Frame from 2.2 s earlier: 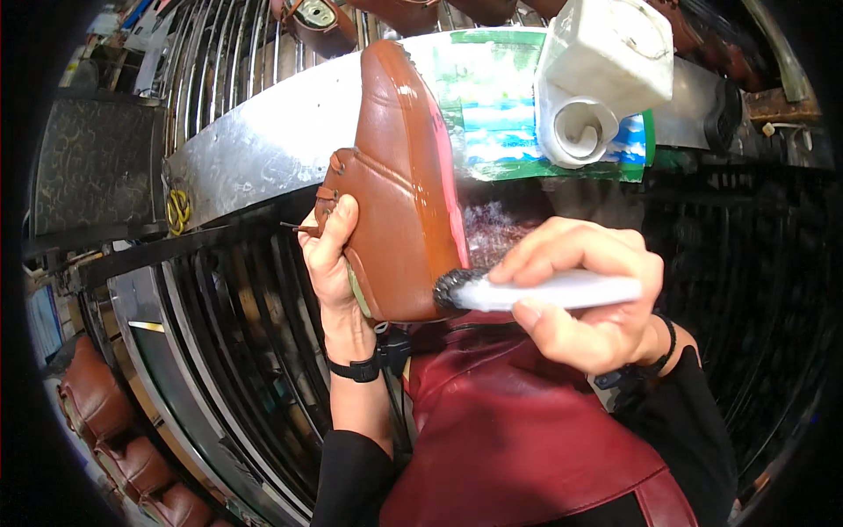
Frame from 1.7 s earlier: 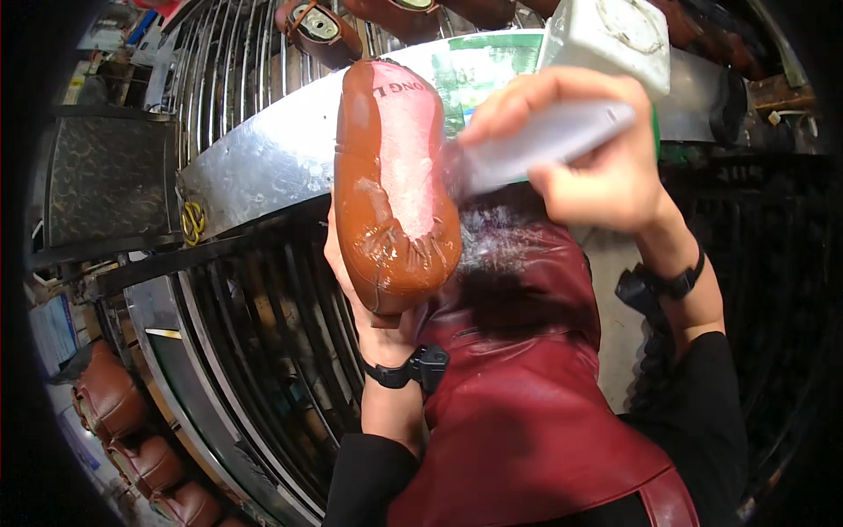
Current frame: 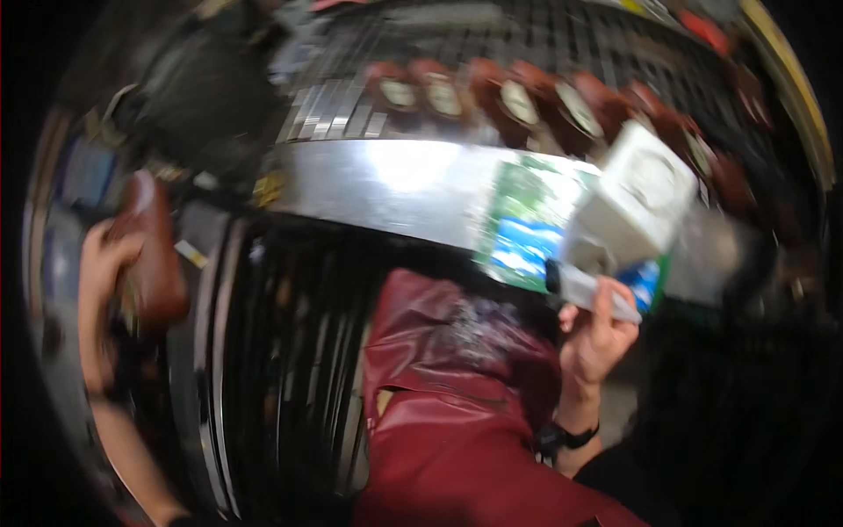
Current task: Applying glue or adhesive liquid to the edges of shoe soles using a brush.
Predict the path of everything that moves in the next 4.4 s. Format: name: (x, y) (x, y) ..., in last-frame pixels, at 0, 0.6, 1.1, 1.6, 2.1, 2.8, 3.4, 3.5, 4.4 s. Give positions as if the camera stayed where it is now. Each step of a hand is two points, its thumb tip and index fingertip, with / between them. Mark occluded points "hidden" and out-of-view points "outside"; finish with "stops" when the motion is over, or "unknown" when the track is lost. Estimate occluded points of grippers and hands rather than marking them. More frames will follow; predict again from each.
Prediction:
white-handled glue brush: (589, 290) (590, 283) (490, 263) (489, 276) (489, 352) (505, 276) (612, 284) (605, 287) (476, 379)
brown leather shoe: (149, 253) (377, 276) (430, 291) (430, 292) (431, 296) (440, 237) (450, 221) (458, 251) (449, 278)
left hand: (135, 241)/(138, 218) (367, 275)/(364, 245) (418, 290)/(416, 279) (424, 285)/(420, 275) (429, 280)/(428, 263) (441, 234)/(436, 188) (405, 260)/(414, 223) (415, 284)/(424, 250) (416, 272)/(443, 258)
right hand: (604, 285)/(599, 282) (618, 282)/(607, 283) (495, 252)/(493, 253) (491, 271)/(488, 272) (479, 358)/(481, 344) (504, 301)/(498, 266) (613, 276)/(611, 275) (609, 276)/(606, 278) (459, 386)/(468, 372)

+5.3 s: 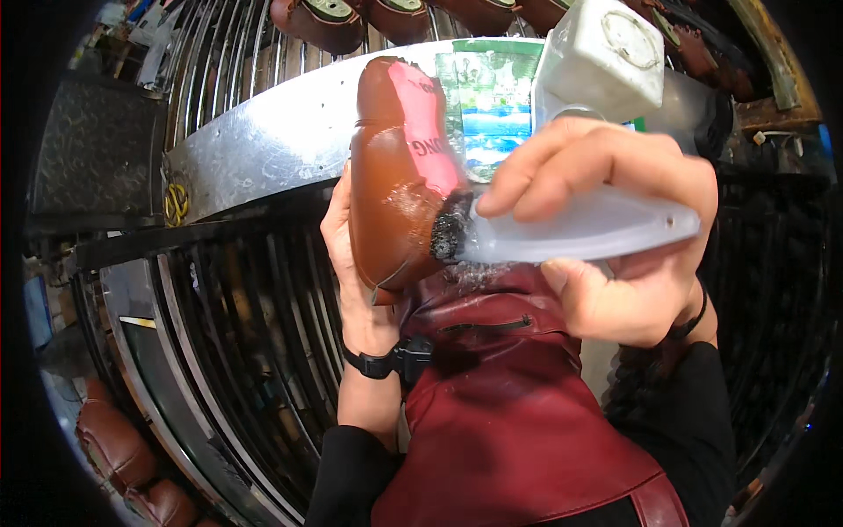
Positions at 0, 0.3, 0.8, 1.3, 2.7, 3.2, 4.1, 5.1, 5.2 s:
white-handled glue brush: (564, 227) (581, 133) (537, 156) (498, 114) (607, 153) (590, 156) (462, 102) (547, 266) (549, 262)
brown leather shoe: (402, 178) (399, 166) (412, 174) (297, 84) (294, 25) stops
brown leather shoe: (115, 441) (115, 441) (115, 441) (115, 441) (127, 380) (388, 210) (398, 217) (415, 192) (414, 190)
left hand: (344, 185)/(379, 152) (414, 218)/(396, 182) (360, 213)/(363, 164) (260, 82)/(256, 69) (114, 326)/(64, 293) (376, 198)/(344, 155) (388, 219)/(382, 196) (389, 181)/(371, 127) (389, 178)/(370, 122)
right hand: (565, 265)/(542, 215) (591, 162)/(550, 115) (548, 130)/(535, 143) (513, 103)/(502, 114) (604, 148)/(602, 143) (599, 149)/(587, 151) (456, 93)/(455, 98) (538, 282)/(530, 244) (542, 284)/(533, 243)

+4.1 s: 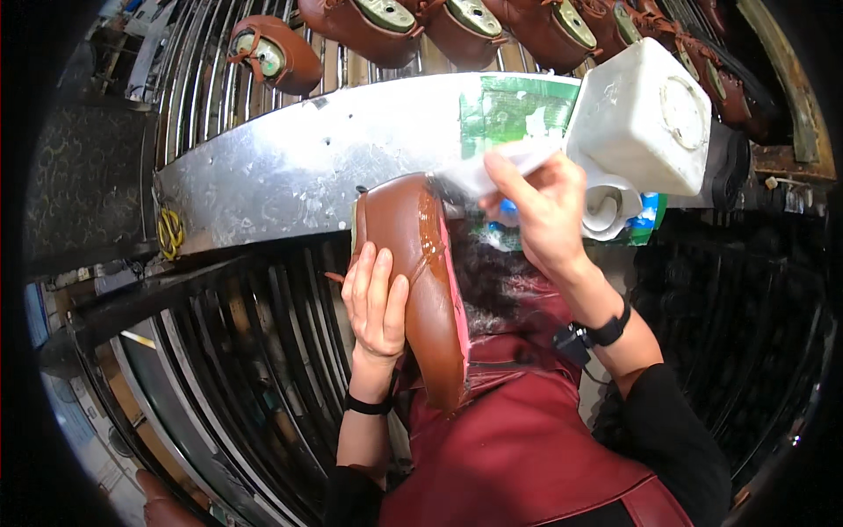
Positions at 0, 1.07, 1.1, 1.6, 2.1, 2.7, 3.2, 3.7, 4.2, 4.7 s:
white-handled glue brush: (498, 171) (558, 363) (561, 365) (528, 176) (599, 226) (566, 257) (535, 372) (584, 319) (528, 102) (593, 250)
brown leather shoe: (415, 283) (438, 272) (438, 270) (389, 142) (413, 243) (453, 289) (419, 271) (411, 232) (435, 233) (275, 179)
left hand: (405, 285)/(402, 270) (410, 254)/(394, 203) (409, 251)/(393, 197) (401, 217)/(368, 122) (382, 296)/(356, 237) (419, 339)/(408, 270) (381, 293)/(394, 252) (357, 273)/(393, 238) (401, 284)/(427, 241) (227, 169)/(209, 156)
right hand: (492, 162)/(489, 163) (565, 410)/(565, 386) (569, 414)/(570, 390) (560, 221)/(555, 184) (626, 216)/(618, 214) (631, 252)/(618, 258) (554, 410)/(551, 391) (603, 427)/(607, 410) (626, 166)/(602, 170) (625, 259)/(625, 230)

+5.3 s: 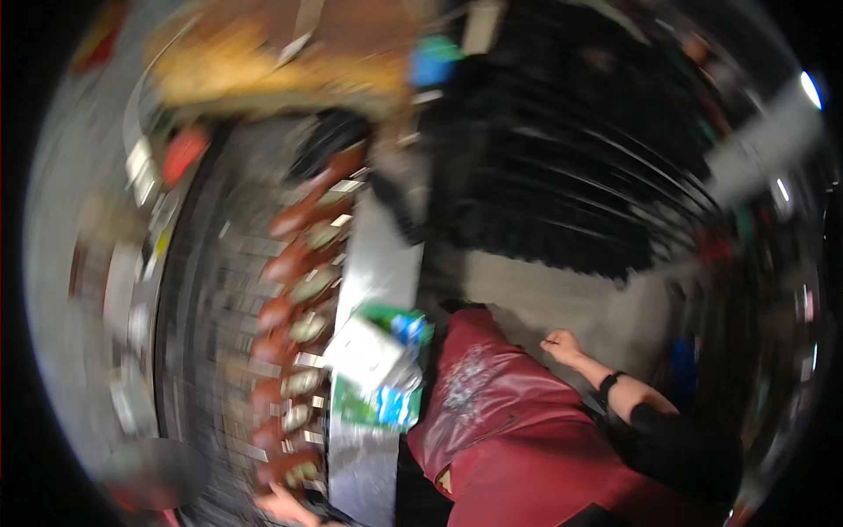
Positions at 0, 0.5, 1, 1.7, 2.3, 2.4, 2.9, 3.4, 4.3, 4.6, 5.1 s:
brown leather shoe: (290, 470) hidden hidden hidden hidden hidden hidden (307, 507) stops
black rubber sole: hidden hidden hidden hidden hidden hidden hidden (494, 227) (287, 250) (302, 245) (300, 242)
black rubber sole: hidden hidden hidden hidden hidden hidden hidden hidden (372, 211) (380, 204) (293, 213)
black rubber sole: hidden hidden hidden (552, 245) (570, 257) (577, 265) (586, 238) (406, 300) (361, 290) (361, 290) (377, 278)
left hand: (270, 484)/(262, 497) (513, 281)/(504, 274) (557, 258)/(553, 258) (548, 248)/(548, 249) (572, 282)/(568, 276) (582, 291)/(581, 286) (610, 294)/(602, 283) (456, 325)/(425, 327) (310, 248)/(313, 263) (312, 244)/(321, 260) (401, 299)/(391, 325)
right hand: (539, 344)/(545, 342) (574, 328)/(572, 331) (561, 267)/(554, 270) (539, 261)/(540, 261) (555, 289)/(558, 295) (562, 304)/(565, 307) (604, 265)/(598, 258) (475, 184)/(464, 189) (366, 215)/(398, 177) (376, 205)/(395, 179) (315, 212)/(294, 203)

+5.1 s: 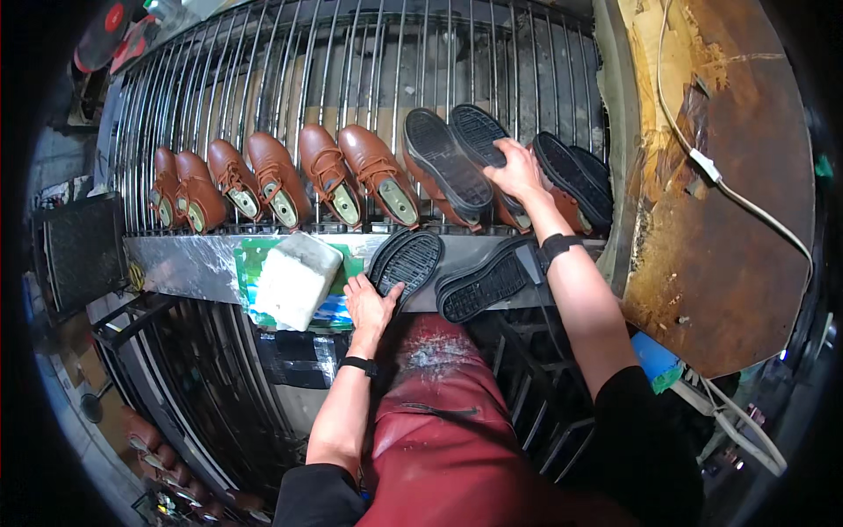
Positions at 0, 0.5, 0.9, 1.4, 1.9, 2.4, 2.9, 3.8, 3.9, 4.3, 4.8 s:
brown leather shoe: hidden (136, 432) (136, 432) (136, 432) (136, 432) (136, 432) (136, 433) (135, 435) (132, 430) (198, 299) (200, 300)
black rubber sole: (408, 263) (397, 267) (376, 237) (321, 163) stops
black rubber sole: (487, 279) (473, 280) (465, 325) (351, 158) (381, 166) stops
black rubber sole: hidden hidden hidden (374, 287) (398, 294) (221, 169) (249, 167) (232, 188) (232, 188) (222, 201) (222, 201)
black rubber sole: hidden hidden (456, 282) (456, 282) (480, 276) (486, 304) (255, 159) hidden hidden hidden hidden
left hand: (391, 283)/(362, 273) (401, 304)/(382, 288) (376, 269)/(361, 264) (319, 162)/(313, 174) (397, 312)/(384, 302) (233, 176)/(225, 180) (262, 164)/(259, 162) (135, 426)/(136, 439) (134, 425)/(134, 437) (208, 319)/(185, 314) (190, 311)/(187, 291)
right hand: (490, 171)/(501, 141) (467, 275)/(509, 284) (472, 338)/(485, 329) (376, 199)/(376, 179) (458, 275)/(489, 293) (448, 324)/(493, 313) (292, 199)/(316, 150) (333, 344)/(339, 327) (334, 349)/(340, 333) (308, 338)/(322, 334) (283, 321)/(286, 323)

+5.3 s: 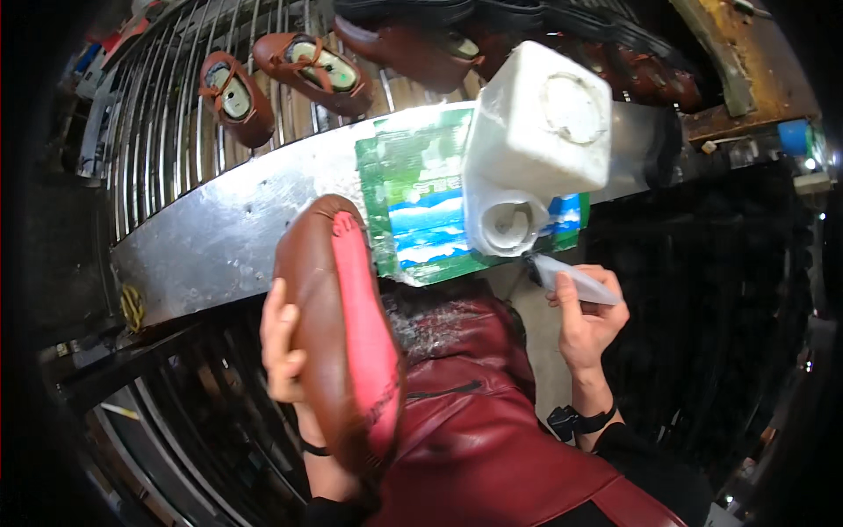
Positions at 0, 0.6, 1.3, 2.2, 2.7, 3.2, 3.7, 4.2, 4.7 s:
white-handled glue brush: (572, 279) (404, 238) (438, 388) (408, 245) (442, 417) (468, 381) (479, 346) (567, 242) (526, 224)
brown leather shoe: (340, 336) (345, 318) (345, 317) (350, 328) (349, 331) (368, 320) (334, 247) (322, 232) (388, 313)
left hand: (338, 343)/(301, 299) (340, 328)/(332, 323) (336, 313)/(330, 306) (339, 317)/(332, 307) (339, 315)/(332, 299) (331, 301)/(329, 264) (328, 255)/(306, 193) (298, 296)/(275, 240) (359, 365)/(345, 308)
right hand: (560, 277)/(568, 275) (396, 238)/(395, 228) (433, 398)/(422, 383) (413, 239)/(407, 242) (450, 420)/(446, 407) (486, 383)/(470, 358) (482, 364)/(473, 321) (566, 236)/(560, 232) (568, 195)/(540, 209)

